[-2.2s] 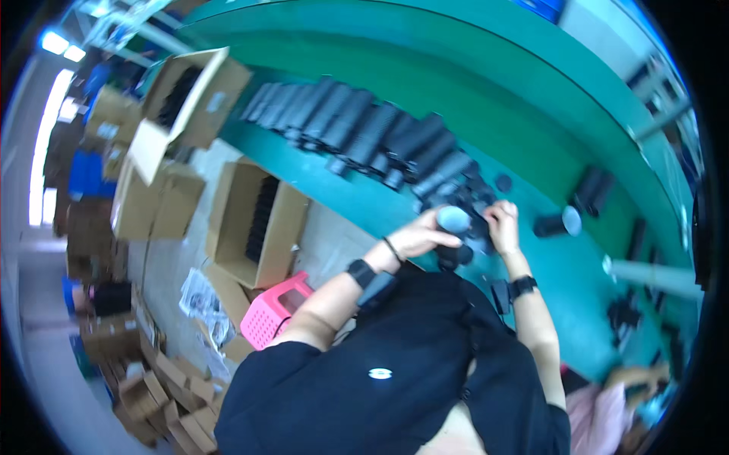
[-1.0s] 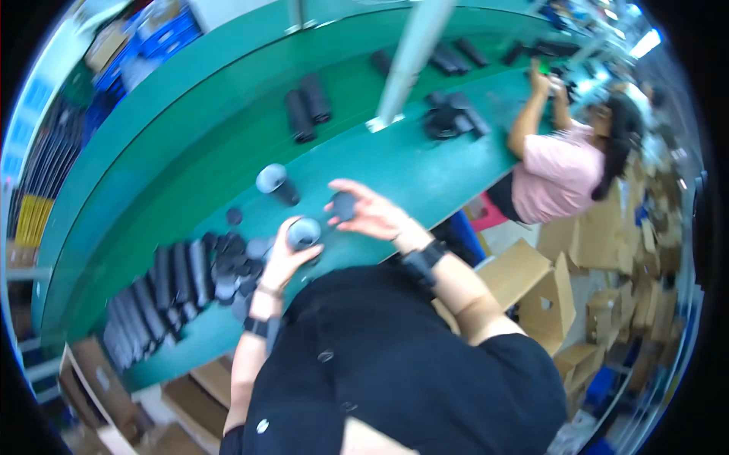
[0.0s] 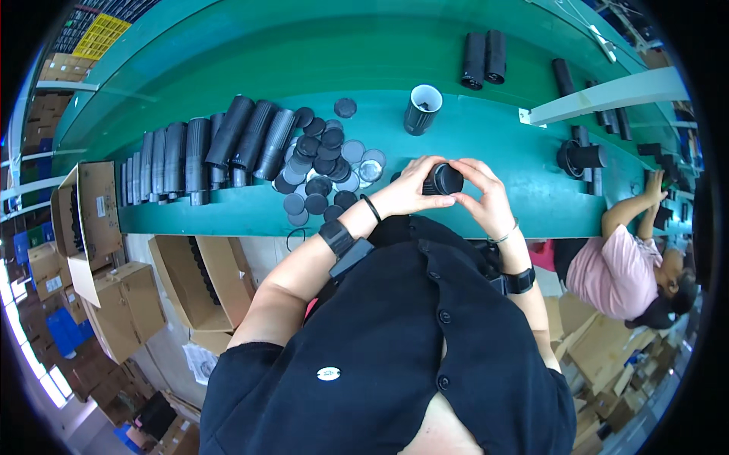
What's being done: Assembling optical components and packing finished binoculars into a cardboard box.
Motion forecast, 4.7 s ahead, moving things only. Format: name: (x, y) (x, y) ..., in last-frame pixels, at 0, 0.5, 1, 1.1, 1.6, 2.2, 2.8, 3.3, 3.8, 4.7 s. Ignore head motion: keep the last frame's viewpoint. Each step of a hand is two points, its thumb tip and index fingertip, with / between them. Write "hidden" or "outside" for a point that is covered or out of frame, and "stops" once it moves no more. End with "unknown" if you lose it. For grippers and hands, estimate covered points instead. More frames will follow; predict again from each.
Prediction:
black ribbed tube: (439, 181) (442, 181) (439, 182) (438, 181) (436, 182) (429, 187) (416, 182) (468, 176) (464, 63) (483, 61)
round black cap: (449, 177) (451, 179) (447, 178) (446, 177) (443, 178) (433, 187) (416, 179) (473, 156) (456, 41) (473, 38)
black ribbed tube: (421, 110) (421, 110) (421, 110) (421, 110) (421, 110) (421, 110) (421, 110) (421, 110) (375, 125) (353, 195)
round black cap: (370, 171) (370, 171) (370, 171) (370, 171) (370, 171) (370, 171) (370, 171) (370, 171) (370, 171) (385, 151)
left hand: (452, 207)/(447, 161) (453, 199)/(447, 163) (452, 196)/(446, 165) (451, 195)/(445, 165) (449, 194)/(445, 166) (439, 200)/(438, 157) (434, 198)/(433, 154) (417, 143)/(414, 133) (348, 105)/(350, 88) (361, 194)/(359, 160)
right hand: (456, 199)/(454, 163) (455, 199)/(451, 166) (450, 199)/(447, 165) (447, 198)/(444, 164) (445, 199)/(443, 165) (436, 186)/(425, 171) (430, 178)/(420, 166) (459, 214)/(459, 178) (464, 77)/(487, 66) (394, 146)/(394, 138)

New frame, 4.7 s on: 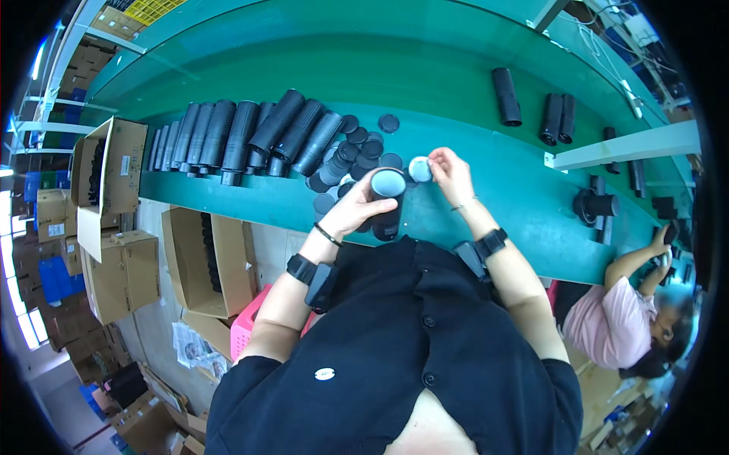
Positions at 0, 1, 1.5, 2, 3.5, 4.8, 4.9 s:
black ribbed tube: (387, 202) (459, 196) (459, 199) (461, 199) (444, 200) (490, 93) (520, 99)
round black cap: (420, 169) (481, 192) (473, 197) (471, 197) (449, 198) (490, 72) (512, 78)
left hand: (395, 202)/(397, 172) (465, 218)/(470, 182) (462, 221)/(472, 181) (470, 215)/(472, 188) (452, 215)/(460, 177) (361, 203)/(364, 203) (364, 207)/(366, 208)
right hand: (428, 166)/(429, 159) (481, 214)/(482, 173) (475, 220)/(474, 185) (470, 220)/(472, 187) (449, 198)/(443, 183) (475, 133)/(488, 123) (473, 141)/(481, 134)

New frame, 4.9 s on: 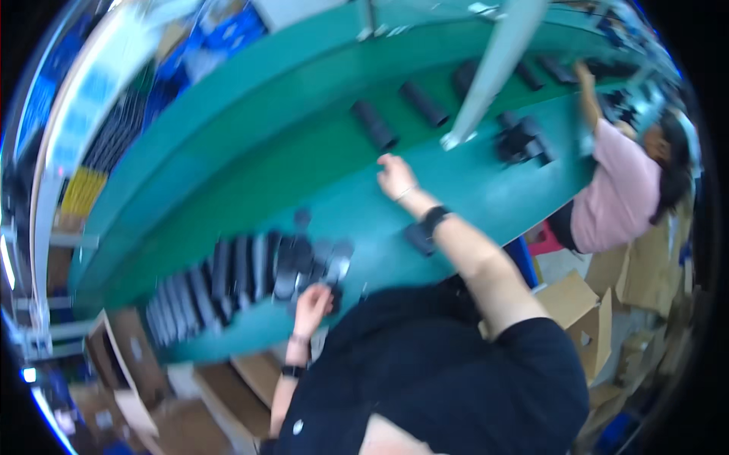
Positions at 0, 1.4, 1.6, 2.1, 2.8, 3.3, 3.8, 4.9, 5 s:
black cylinder with ring base: hidden hidden hidden (542, 359) (529, 344) (530, 384) (506, 361) (336, 186) (299, 170)
black cylinder with ring base: hidden hidden hidden (548, 355) (548, 355) (548, 355) (549, 352) (538, 366) (513, 356)
left hand: (325, 295)/(328, 295) (310, 299)/(304, 308) (324, 311)/(312, 320) (409, 341)/(410, 331) (489, 351)/(489, 347) (523, 369)/(523, 358) (523, 349)/(519, 329) (348, 189)/(321, 170) (310, 168)/(281, 156)
right hand: (377, 180)/(380, 170) (371, 278)/(371, 277) (434, 326)/(429, 321) (505, 401)/(504, 400) (511, 345)/(519, 338) (515, 398)/(519, 389) (540, 340)/(550, 334) (547, 377)/(553, 373) (526, 368)/(532, 364)

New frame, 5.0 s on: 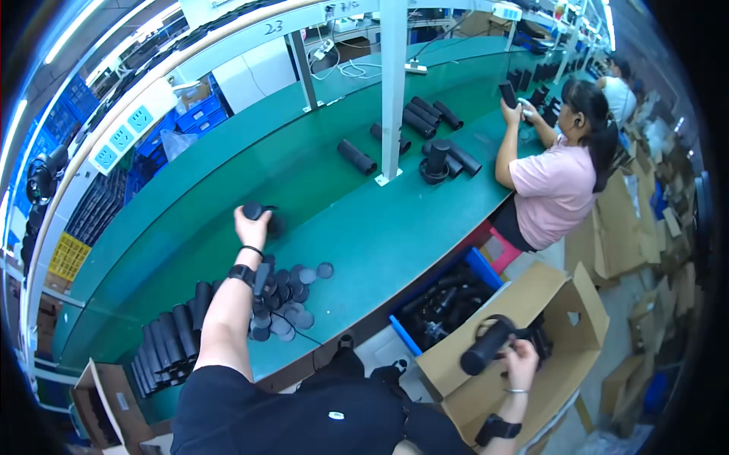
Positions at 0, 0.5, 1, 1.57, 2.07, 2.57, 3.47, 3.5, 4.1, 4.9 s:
black cylinder with ring base: (262, 218) (210, 244) (221, 231) stops
black cylinder with ring base: (490, 345) (393, 315) (334, 275) (252, 216) (281, 202) stops
black cylinder with ring base: (515, 366) (515, 366) (515, 366) (515, 366) (515, 366) (515, 366) (506, 368) (503, 363) (503, 377) (502, 371)
left hand: (270, 213)/(247, 206) (211, 236)/(188, 231) (317, 289)/(319, 250) (255, 203)/(244, 203) (331, 246)/(327, 227) (459, 364)/(464, 362) (493, 379)/(497, 375) (493, 378)/(496, 373) (502, 377)/(505, 363) (495, 383)/(504, 369)
right hand: (508, 351)/(512, 346) (408, 316)/(409, 313) (349, 275)/(350, 275) (370, 309)/(367, 307) (466, 403)/(467, 399) (510, 416)/(515, 412) (509, 376)/(510, 375) (507, 375)/(510, 373) (498, 370)/(495, 371) (536, 354)/(538, 353)

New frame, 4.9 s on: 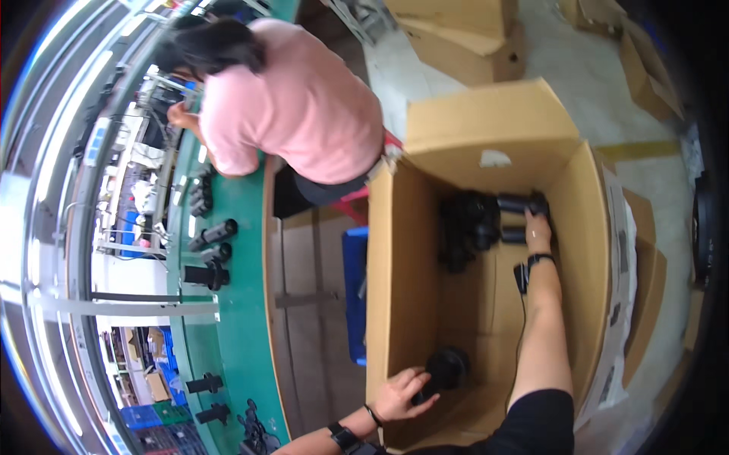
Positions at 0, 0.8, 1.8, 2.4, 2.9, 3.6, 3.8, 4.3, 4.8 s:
black cylinder with ring base: (440, 374) (357, 436) outside (207, 443) (242, 441) outside stops
black cylinder with ring base: (522, 205) (520, 317) (247, 451) (222, 405) (220, 400) outside outside outside outside
black cylinder with ring base: (518, 235) (520, 373) outside (253, 433) (246, 424) outside outside (241, 451) (245, 451)
left hand: (438, 398)/(433, 377) (351, 452)/(335, 430) outside (195, 451)/(195, 454) (229, 442)/(222, 445) outside outside outside outside
right hand: (539, 218)/(541, 211) (544, 357)/(541, 335) outside (230, 423)/(219, 414) (225, 413)/(215, 407) (221, 453)/(203, 448) (220, 453)/(204, 447) (224, 449)/(212, 442) (224, 449)/(214, 444)

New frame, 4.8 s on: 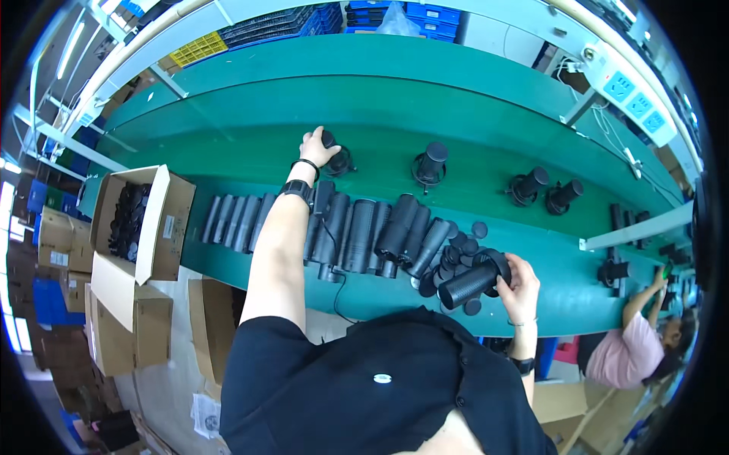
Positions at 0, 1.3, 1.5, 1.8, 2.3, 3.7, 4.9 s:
black cylinder with ring base: (334, 155) (350, 153) (350, 153) (350, 153) (350, 153) hidden hidden
black cylinder with ring base: (474, 281) (275, 155) (257, 157) (298, 160) (298, 160) hidden hidden
left hand: (337, 145)/(323, 125) (275, 136)/(257, 130) (272, 138)/(250, 131) (308, 175)/(308, 160) (350, 358)/(348, 345) (287, 380)/(279, 378) (302, 337)/(299, 341)
right hand: (504, 280)/(511, 257) (466, 322)/(471, 308) (451, 339)/(457, 325) (433, 348)/(433, 341) (403, 372)/(402, 368) (389, 373)/(391, 369) (361, 408)/(358, 406)

